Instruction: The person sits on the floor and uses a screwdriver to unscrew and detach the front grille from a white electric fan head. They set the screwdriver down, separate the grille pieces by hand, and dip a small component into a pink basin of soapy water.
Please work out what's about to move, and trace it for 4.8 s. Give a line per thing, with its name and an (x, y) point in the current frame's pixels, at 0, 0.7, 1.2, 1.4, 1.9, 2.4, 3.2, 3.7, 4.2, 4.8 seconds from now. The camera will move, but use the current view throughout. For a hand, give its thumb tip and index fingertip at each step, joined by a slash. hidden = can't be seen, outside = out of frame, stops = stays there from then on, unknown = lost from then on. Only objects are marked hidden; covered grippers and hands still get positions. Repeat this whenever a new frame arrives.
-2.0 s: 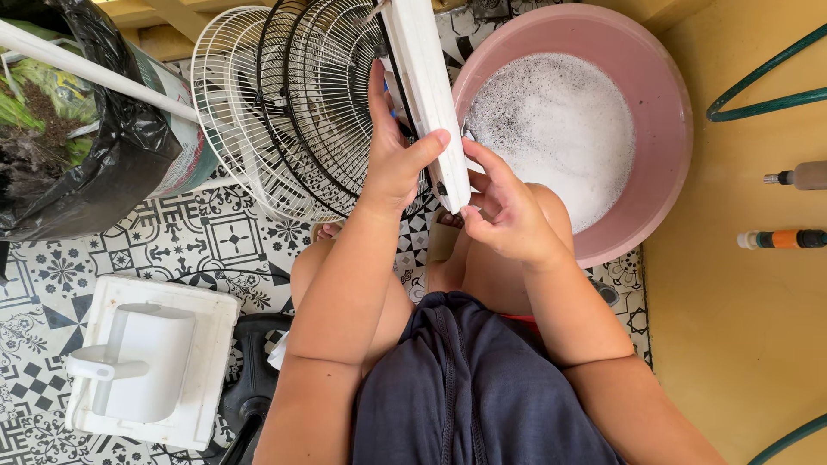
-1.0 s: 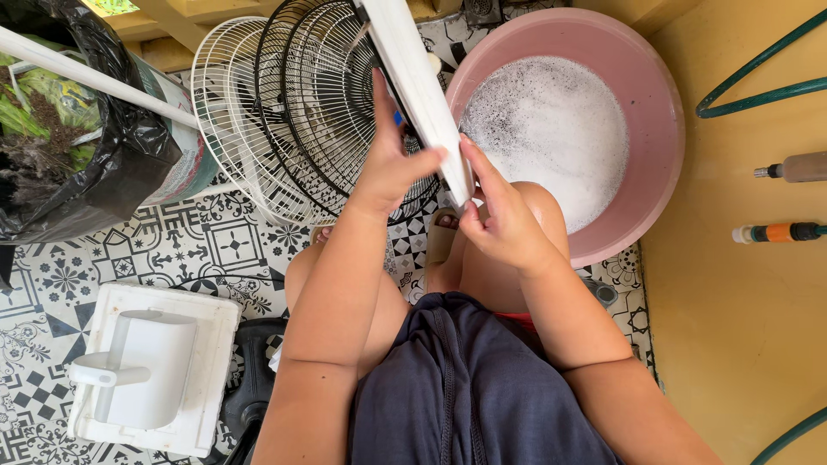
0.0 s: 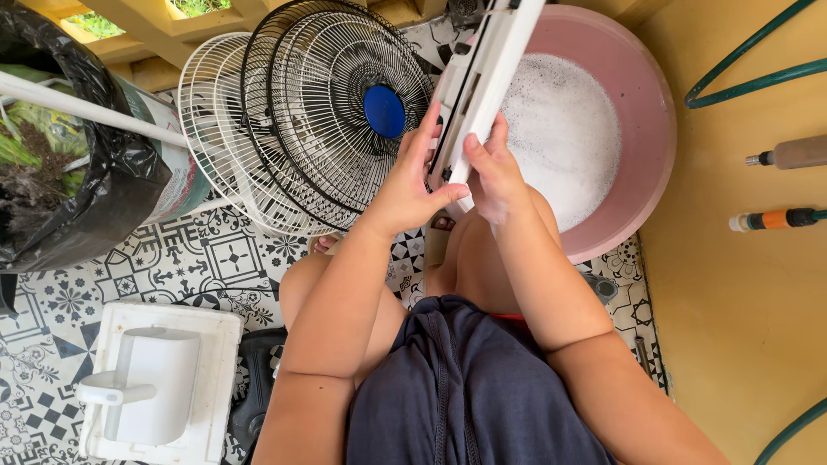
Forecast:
white vacuum cleaner floor head: (486, 88) (396, 156) (390, 161) (403, 157) (414, 155) (413, 153) (436, 145) (428, 142) (443, 138) (444, 152)
left hand: (463, 196)/(431, 105) (383, 124)/(367, 80) (382, 147)/(357, 84) (414, 168)/(381, 96) (427, 184)/(400, 107) (430, 183)/(399, 107) (426, 195)/(417, 118) (421, 185)/(415, 115) (437, 170)/(431, 105) (445, 120)/(432, 83)
right hand: (467, 139)/(481, 102) (408, 217)/(423, 149) (408, 219)/(415, 149) (442, 175)/(437, 113) (432, 162)/(413, 116) (431, 169)/(424, 111) (414, 200)/(421, 121) (407, 196)/(410, 123) (422, 189)/(431, 119) (440, 153)/(437, 115)

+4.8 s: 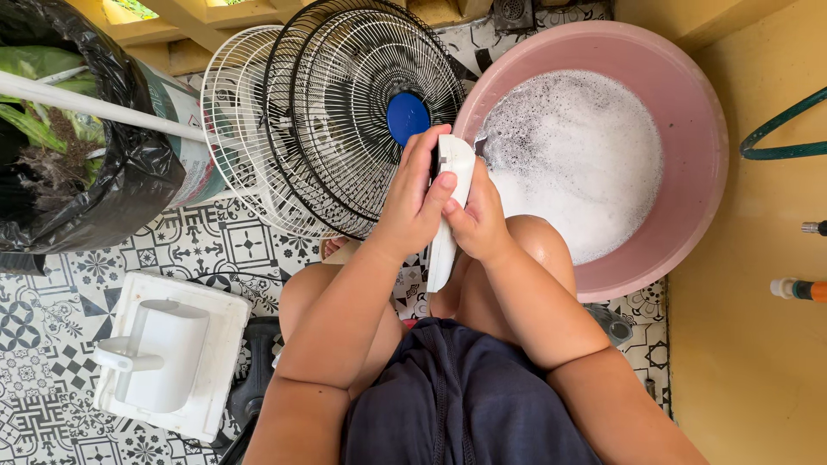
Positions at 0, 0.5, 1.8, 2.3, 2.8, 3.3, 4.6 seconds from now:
white vacuum cleaner floor head: (450, 200) (456, 204) (446, 173) (447, 175) (457, 171) (465, 173) (465, 177)
left hand: (452, 172)/(445, 127) (458, 178)/(455, 132) (453, 200)/(442, 132) (456, 202)/(446, 137) (466, 199)/(458, 135) (467, 202)/(464, 136) (468, 209)/(467, 149)
right hand: (445, 201)/(451, 154) (455, 213)/(457, 158) (453, 203)/(461, 144) (458, 205)/(466, 146) (461, 203)/(478, 143) (468, 204)/(479, 150) (481, 205)/(483, 144)

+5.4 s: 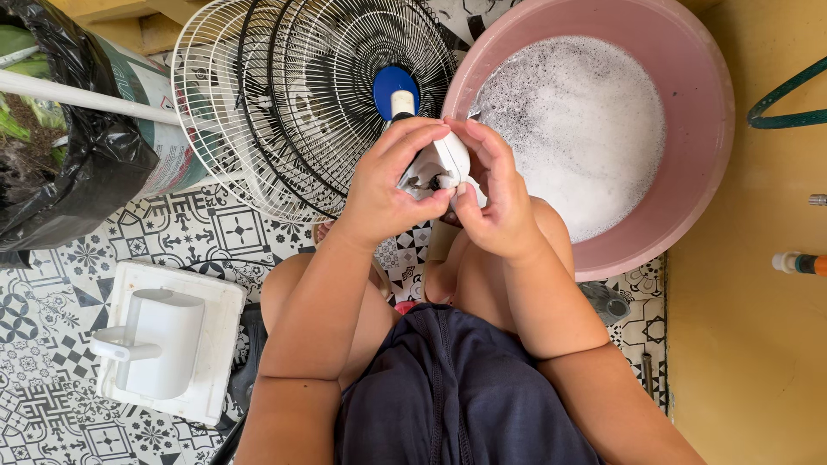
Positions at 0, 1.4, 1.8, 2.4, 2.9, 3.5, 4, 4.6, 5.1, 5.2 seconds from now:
white vacuum cleaner floor head: (446, 163) (437, 182) (442, 174) (440, 175) (436, 178) (435, 204) (429, 218) (438, 203) (439, 201) (438, 209)
left hand: (447, 193)/(444, 131) (448, 180)/(431, 156) (423, 169)/(432, 157) (423, 171)/(433, 175) (432, 156)/(439, 156) (437, 172)/(436, 151) (432, 159)/(424, 141) (442, 161)/(441, 154) (438, 152)/(431, 153) (436, 150)/(429, 151)
right hand: (463, 186)/(469, 124) (470, 150)/(446, 113) (456, 150)/(456, 105) (449, 151)/(456, 105) (446, 154)/(454, 102) (471, 143)/(439, 114) (456, 139)/(423, 122) (468, 130)/(447, 106) (466, 140)/(450, 112) (469, 141)/(444, 116)

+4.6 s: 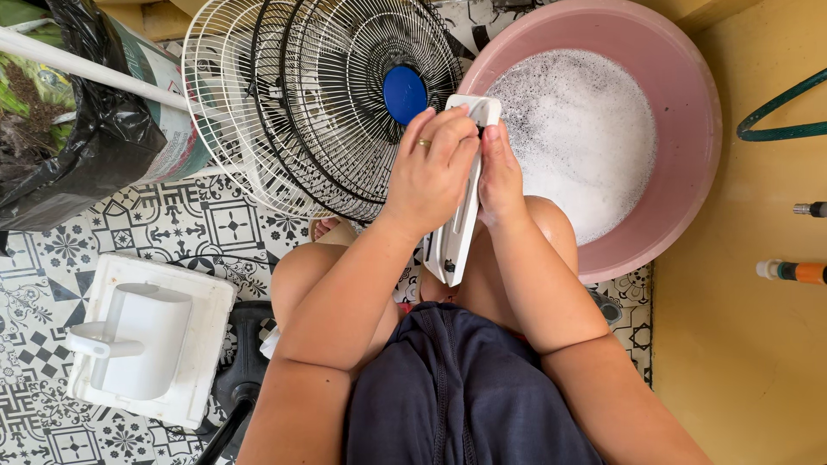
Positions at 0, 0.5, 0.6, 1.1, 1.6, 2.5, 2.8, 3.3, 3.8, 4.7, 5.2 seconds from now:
white vacuum cleaner floor head: (461, 191) (463, 189) (461, 198) (465, 200) (477, 195) (469, 193) (470, 199) (481, 200) (482, 202) (690, 180) (668, 221)
left hand: (471, 149)/(471, 142) (466, 140)/(460, 140) (463, 139)/(458, 138) (464, 145)/(461, 145) (482, 162)/(488, 166) (475, 158)/(482, 147) (463, 162)/(477, 156) (483, 159)/(491, 163) (483, 164)/(496, 162) (430, 131)/(422, 145) (372, 221)/(361, 234)
right hand: (495, 121)/(472, 98) (494, 129)/(474, 105) (496, 131)/(468, 109) (498, 138)/(466, 119) (518, 144)/(480, 123) (506, 138)/(478, 113) (503, 146)/(475, 120) (525, 144)/(489, 120) (526, 137)/(488, 129) (811, 207)/(801, 151) (781, 213)/(751, 167)

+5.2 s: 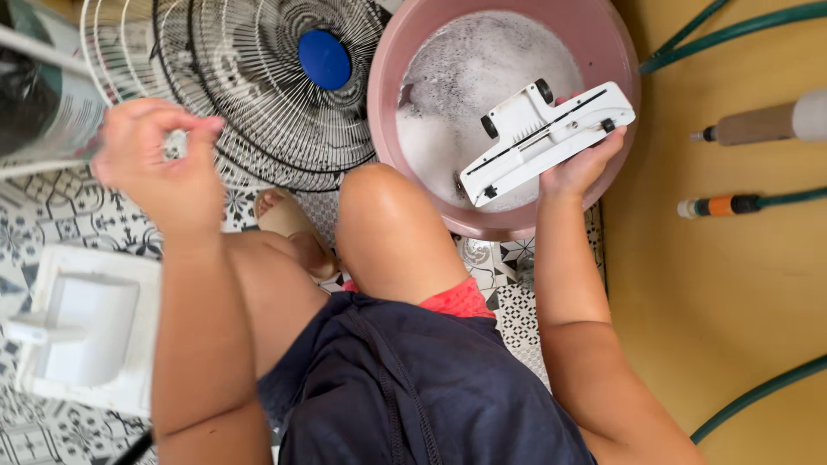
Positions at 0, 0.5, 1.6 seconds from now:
white vacuum cleaner floor head: (545, 142) (507, 133) (316, 148)
left hand: (212, 133)/(193, 141) (6, 348)/(9, 349) outside
right hand: (638, 118)/(609, 76) (586, 83)/(544, 53) (295, 170)/(297, 119)

